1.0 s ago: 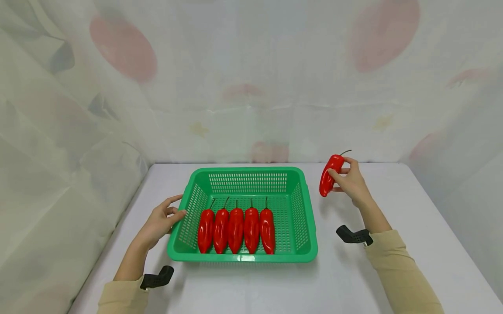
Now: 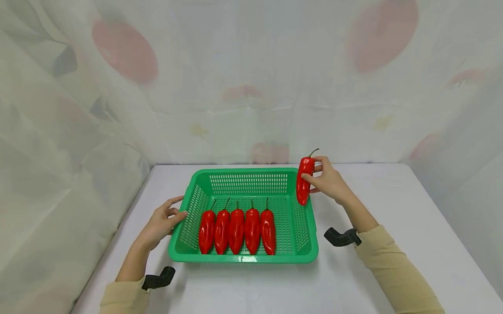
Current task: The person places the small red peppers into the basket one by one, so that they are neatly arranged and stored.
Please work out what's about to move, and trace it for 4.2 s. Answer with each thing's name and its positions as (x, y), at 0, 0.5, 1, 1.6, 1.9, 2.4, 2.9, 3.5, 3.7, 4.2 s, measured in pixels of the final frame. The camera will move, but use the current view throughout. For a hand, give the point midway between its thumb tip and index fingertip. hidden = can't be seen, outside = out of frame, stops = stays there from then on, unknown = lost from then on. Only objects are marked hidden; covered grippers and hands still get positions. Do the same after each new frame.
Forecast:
small red pepper: (304, 181) (295, 188) (287, 195) (282, 208) (280, 210) (280, 217) (282, 223) stops
right hand: (302, 168) (291, 175) (281, 183) (274, 193) (273, 196) (272, 202) (274, 208) (273, 209) (271, 205) (271, 209)

